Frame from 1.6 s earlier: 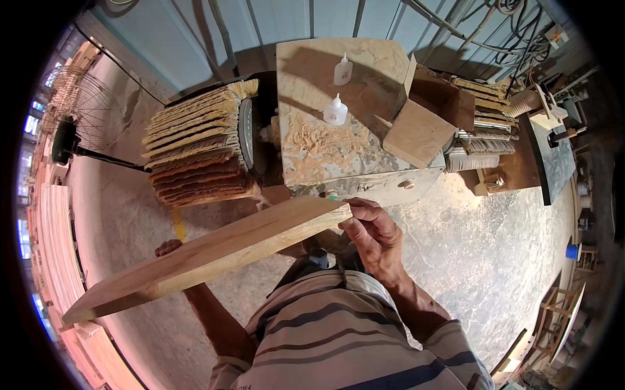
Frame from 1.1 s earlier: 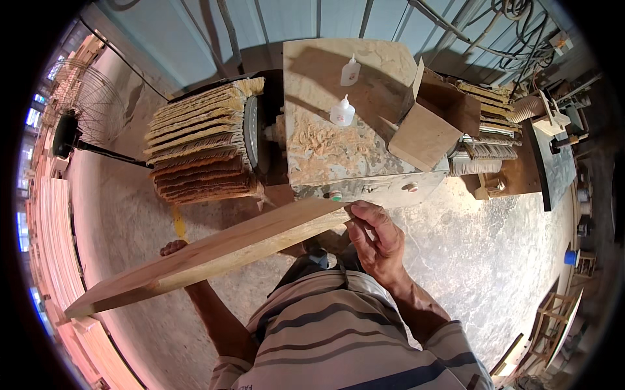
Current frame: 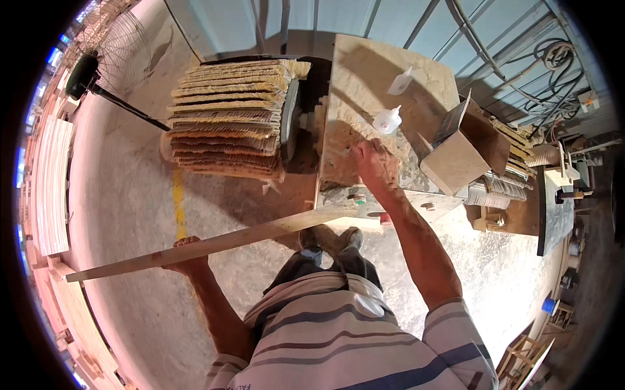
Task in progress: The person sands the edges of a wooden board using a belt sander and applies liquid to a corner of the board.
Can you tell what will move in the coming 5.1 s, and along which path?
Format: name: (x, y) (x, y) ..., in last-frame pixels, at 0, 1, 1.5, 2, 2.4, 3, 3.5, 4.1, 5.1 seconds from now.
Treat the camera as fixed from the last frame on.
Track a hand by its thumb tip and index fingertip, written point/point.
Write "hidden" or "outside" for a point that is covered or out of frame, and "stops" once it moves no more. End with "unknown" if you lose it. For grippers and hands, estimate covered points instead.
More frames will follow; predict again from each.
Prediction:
light wooden board with carved pattern: (210, 246) (222, 222) stops
left hand: (157, 258)/(172, 245) (162, 237)/(174, 218) (162, 233)/(174, 213) stops
right hand: (357, 150)/(362, 151) (382, 207)/(380, 200) (387, 209)/(378, 195) (378, 196)/(373, 201) (385, 187)/(378, 198) (383, 193)/(378, 200) (386, 196)/(377, 200) (387, 191)/(379, 198) (383, 196)/(380, 204)

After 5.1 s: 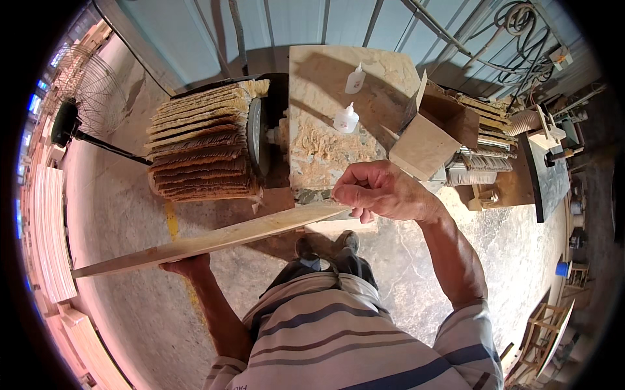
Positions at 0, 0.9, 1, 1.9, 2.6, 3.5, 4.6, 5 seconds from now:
light wooden board with carved pattern: (213, 241) (208, 249) (208, 250) (209, 236) (209, 237) (209, 237) (202, 260) (202, 261)
small white plastic glue bottle: (346, 120) (348, 119) (347, 118) (363, 170) (353, 168) (353, 169) (351, 121) (350, 120)
left hand: (157, 259)/(168, 238) (158, 273)/(165, 254) (156, 275)/(166, 254) (156, 263)/(165, 238) (156, 265)/(165, 240) (156, 267)/(165, 240) (161, 289)/(166, 267) (162, 289)/(168, 267)
right hand: (340, 193)/(342, 201) (347, 129)/(357, 122) (346, 129)/(355, 125) (386, 173)/(377, 157) (383, 168)/(371, 154) (384, 168)/(373, 156) (350, 126)/(354, 118) (351, 129)/(359, 113)

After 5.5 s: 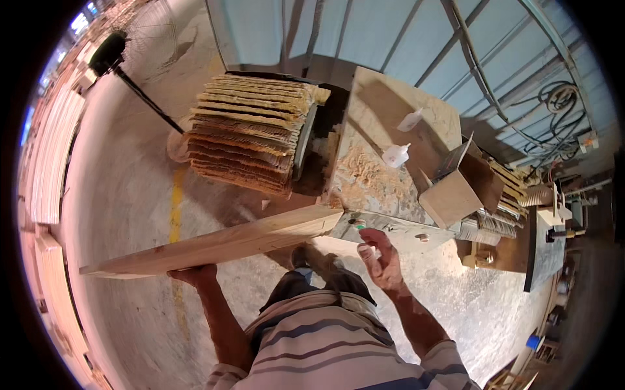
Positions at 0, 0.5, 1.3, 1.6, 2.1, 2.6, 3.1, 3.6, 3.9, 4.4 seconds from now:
light wooden board with carved pattern: (215, 248) (247, 334) outside outside outside outside outside outside outside outside
left hand: (166, 268)/(175, 246) (219, 370)/(213, 347) outside outside outside outside outside outside outside outside
right hand: (362, 247)/(365, 232) (318, 284)/(318, 270) outside outside outside outside outside outside outside outside

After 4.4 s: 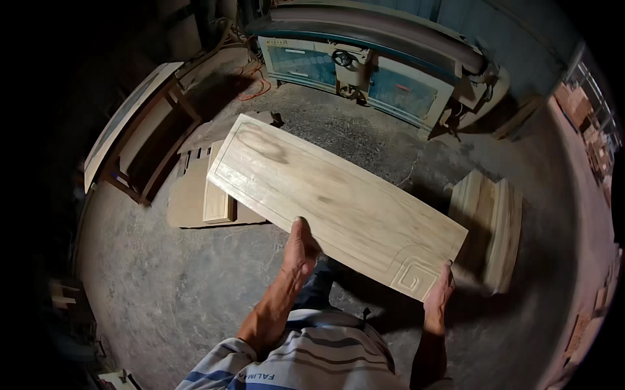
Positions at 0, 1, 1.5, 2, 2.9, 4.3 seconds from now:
light wooden board with carved pattern: (332, 205) (376, 67) (377, 52) (385, 51) (384, 53) (380, 61)
left hand: (299, 220)/(311, 217) (365, 66)/(364, 68) (360, 61)/(359, 54) (363, 51)/(367, 57) (330, 46)/(318, 48) (309, 55)/(310, 58)
right hand: (451, 264)/(440, 260) (448, 108)/(445, 112) (432, 75)/(439, 79) (434, 72)/(436, 75) (439, 76)/(441, 81) (426, 63)/(430, 68)

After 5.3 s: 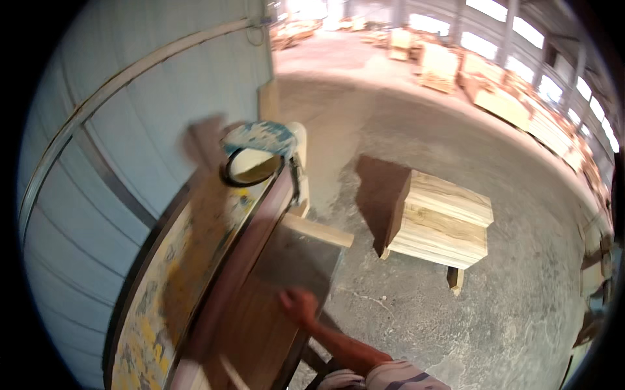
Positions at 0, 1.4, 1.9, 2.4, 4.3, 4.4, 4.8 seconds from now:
light wooden board with carved pattern: (239, 346) (251, 353) (248, 359) (241, 374) (246, 385) outside outside
right hand: (281, 294)/(287, 293) (302, 272)/(303, 272) (307, 255)/(308, 257) (289, 290)/(289, 290) (313, 259)/(305, 256) (321, 251)/(310, 245) (321, 246)/(313, 237)

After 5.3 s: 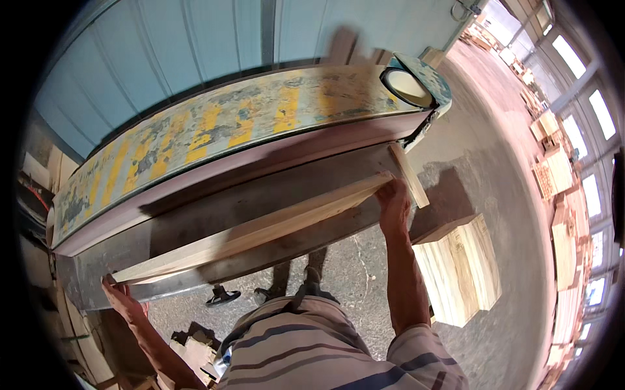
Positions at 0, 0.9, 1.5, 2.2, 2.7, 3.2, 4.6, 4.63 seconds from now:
light wooden board with carved pattern: (256, 233) (216, 242) (250, 233) (247, 239) (251, 218) (242, 224) (262, 216) (261, 216)
left hand: (102, 282)/(106, 275) (125, 281)/(124, 271) (152, 254)/(151, 258) (170, 292)/(163, 296) (170, 271)/(161, 278) (156, 279)/(150, 283) (179, 272)/(167, 279) (181, 271)/(170, 277)
right hand: (400, 178)/(384, 171) (361, 201)/(359, 190) (370, 204)/(371, 204) (364, 239)/(366, 210) (362, 220)/(366, 197) (347, 229)/(348, 206) (384, 180)/(383, 182) (385, 178)/(385, 180)

